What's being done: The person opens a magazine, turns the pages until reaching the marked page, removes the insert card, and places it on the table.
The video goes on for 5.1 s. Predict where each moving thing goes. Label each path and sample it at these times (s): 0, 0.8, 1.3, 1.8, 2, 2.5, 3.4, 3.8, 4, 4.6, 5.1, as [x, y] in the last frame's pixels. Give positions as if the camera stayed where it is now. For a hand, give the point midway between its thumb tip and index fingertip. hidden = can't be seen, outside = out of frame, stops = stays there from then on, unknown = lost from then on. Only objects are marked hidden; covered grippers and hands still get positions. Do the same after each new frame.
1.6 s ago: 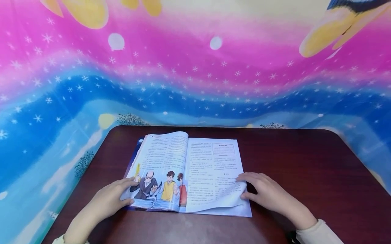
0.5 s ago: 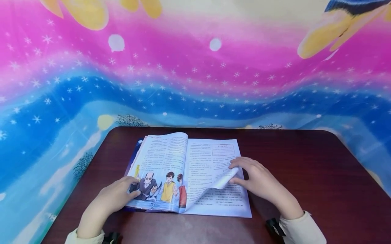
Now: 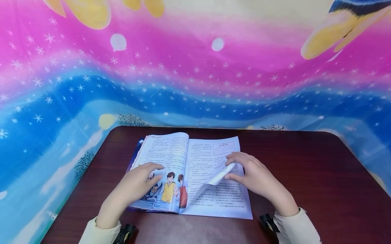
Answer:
left hand: [165, 173] [210, 188] [214, 186] [208, 178] [203, 175] [180, 169] [147, 178] [137, 183] [137, 185] [131, 193] [135, 195]
right hand: [227, 173] [224, 176] [223, 177] [225, 169] [228, 166] [235, 164] [245, 177] [248, 183] [248, 186] [247, 195] [246, 197]

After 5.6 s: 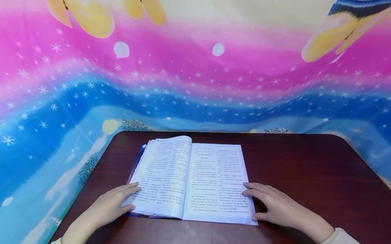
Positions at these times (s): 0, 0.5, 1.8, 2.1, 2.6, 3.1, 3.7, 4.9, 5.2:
right hand: [249, 207] [247, 207] [243, 197] [242, 192] [235, 183] [227, 177] [220, 176] [219, 175] [223, 173]

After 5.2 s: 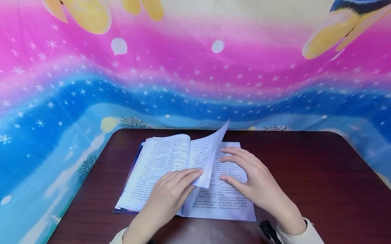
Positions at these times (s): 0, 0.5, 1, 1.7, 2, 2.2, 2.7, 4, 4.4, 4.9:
left hand: [201, 181] [177, 178] [158, 179] [138, 182] [133, 186] [134, 191] [134, 196] [133, 199] [133, 199] [144, 192]
right hand: [223, 170] [231, 173] [238, 183] [246, 193] [248, 198] [248, 201] [249, 206] [246, 197] [244, 191] [240, 186]

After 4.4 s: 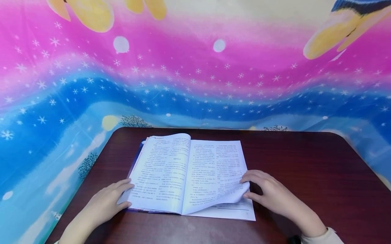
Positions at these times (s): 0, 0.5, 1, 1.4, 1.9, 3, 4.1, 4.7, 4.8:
left hand: [133, 197] [145, 190] [164, 182] [184, 177] [216, 189] [213, 176] [178, 166] [160, 170] [157, 170]
right hand: [244, 190] [241, 185] [235, 179] [229, 176] [225, 177] [230, 170] [243, 173] [252, 180] [253, 182]

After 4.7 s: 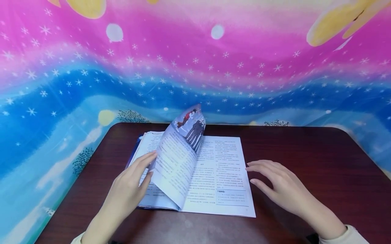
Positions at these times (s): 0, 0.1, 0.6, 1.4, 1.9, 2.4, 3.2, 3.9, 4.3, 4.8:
left hand: [156, 165] [153, 165] [141, 171] [127, 183] [128, 190] [131, 187] [133, 189] [136, 189] [142, 182] [161, 178]
right hand: [252, 176] [253, 178] [253, 184] [251, 193] [249, 195] [248, 197] [246, 193] [241, 182] [238, 177] [235, 172]

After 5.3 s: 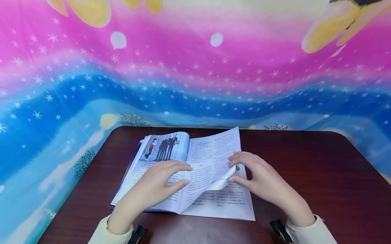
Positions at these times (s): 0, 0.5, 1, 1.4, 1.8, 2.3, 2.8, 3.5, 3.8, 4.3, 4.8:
left hand: [192, 176] [212, 183] [219, 186] [218, 184] [211, 176] [189, 166] [157, 163] [132, 176] [129, 183] [132, 188] [137, 189]
right hand: [231, 175] [228, 175] [225, 175] [224, 172] [232, 168] [240, 168] [244, 177] [251, 194] [250, 196] [247, 198] [246, 200]

